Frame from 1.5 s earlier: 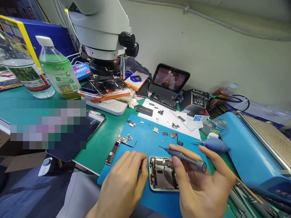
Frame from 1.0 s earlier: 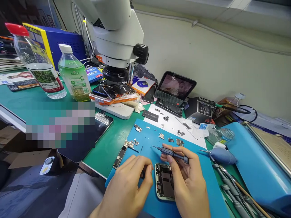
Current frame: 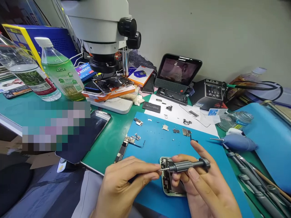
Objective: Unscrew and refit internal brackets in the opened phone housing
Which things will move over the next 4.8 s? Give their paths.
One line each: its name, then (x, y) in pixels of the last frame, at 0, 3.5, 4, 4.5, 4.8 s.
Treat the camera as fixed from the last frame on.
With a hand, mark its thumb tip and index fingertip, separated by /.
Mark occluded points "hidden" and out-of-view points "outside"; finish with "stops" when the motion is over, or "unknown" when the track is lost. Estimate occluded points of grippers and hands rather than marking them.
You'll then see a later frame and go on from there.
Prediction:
opened phone housing: (178, 177) (195, 186) (201, 188) (206, 191) (209, 192)
dark gray precision screwdriver: (187, 165) hidden outside outside outside
left hand: (157, 170)/(163, 168) (160, 184)/(162, 162) unknown

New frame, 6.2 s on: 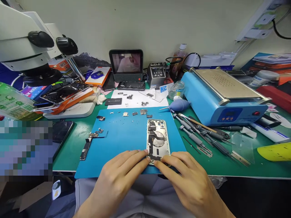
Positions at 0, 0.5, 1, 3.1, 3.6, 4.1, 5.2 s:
opened phone housing: (158, 142) (159, 145) (159, 154) hidden (150, 153) (155, 148) (147, 148)
silver precision screwdriver: (194, 137) (194, 137) (197, 135) (203, 144) (208, 139) (183, 133) (156, 128)
left hand: (140, 168)/(151, 160) (161, 171)/(152, 145) (149, 167)/(160, 142) unknown
right hand: (170, 168)/(155, 163) (214, 158)/(204, 151) (192, 131)/(189, 133) (195, 141)/(197, 131) (202, 134)/(220, 119) (175, 133)/(181, 124) (147, 123)/(155, 110)

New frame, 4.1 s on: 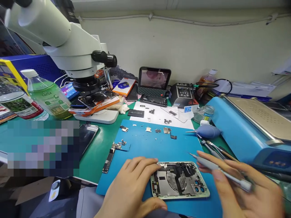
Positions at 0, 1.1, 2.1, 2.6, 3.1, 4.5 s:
opened phone housing: (179, 180) (174, 179) (172, 182) stops
silver precision screwdriver: (218, 170) (180, 153) (192, 170) (194, 178) (196, 176) (191, 173)
left hand: (166, 207)/(160, 167) (169, 191)/(159, 161) (163, 177)/(173, 173) unknown
right hand: (215, 171)/(222, 161) (181, 150)/(186, 136) (192, 163)/(195, 145) (196, 172)/(220, 148) (202, 170)/(216, 147) (189, 166)/(199, 142)

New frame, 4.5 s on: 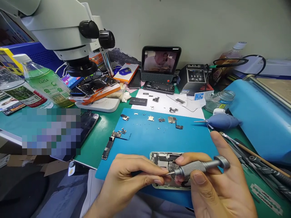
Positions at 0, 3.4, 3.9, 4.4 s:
opened phone housing: (175, 171) (167, 161) (167, 161) (171, 166)
silver precision screwdriver: (198, 168) hidden hidden (179, 176)
left hand: (166, 179)/(168, 172) (164, 169)/(146, 160) (165, 171)/(146, 160) (171, 194)/(147, 162)

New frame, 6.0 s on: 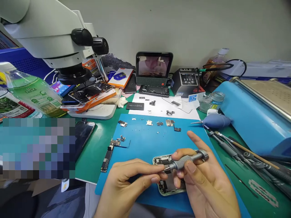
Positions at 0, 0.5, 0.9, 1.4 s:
left hand: (160, 174)/(166, 168) (160, 174)/(165, 170) (162, 184)/(169, 173) (161, 181)/(169, 173)

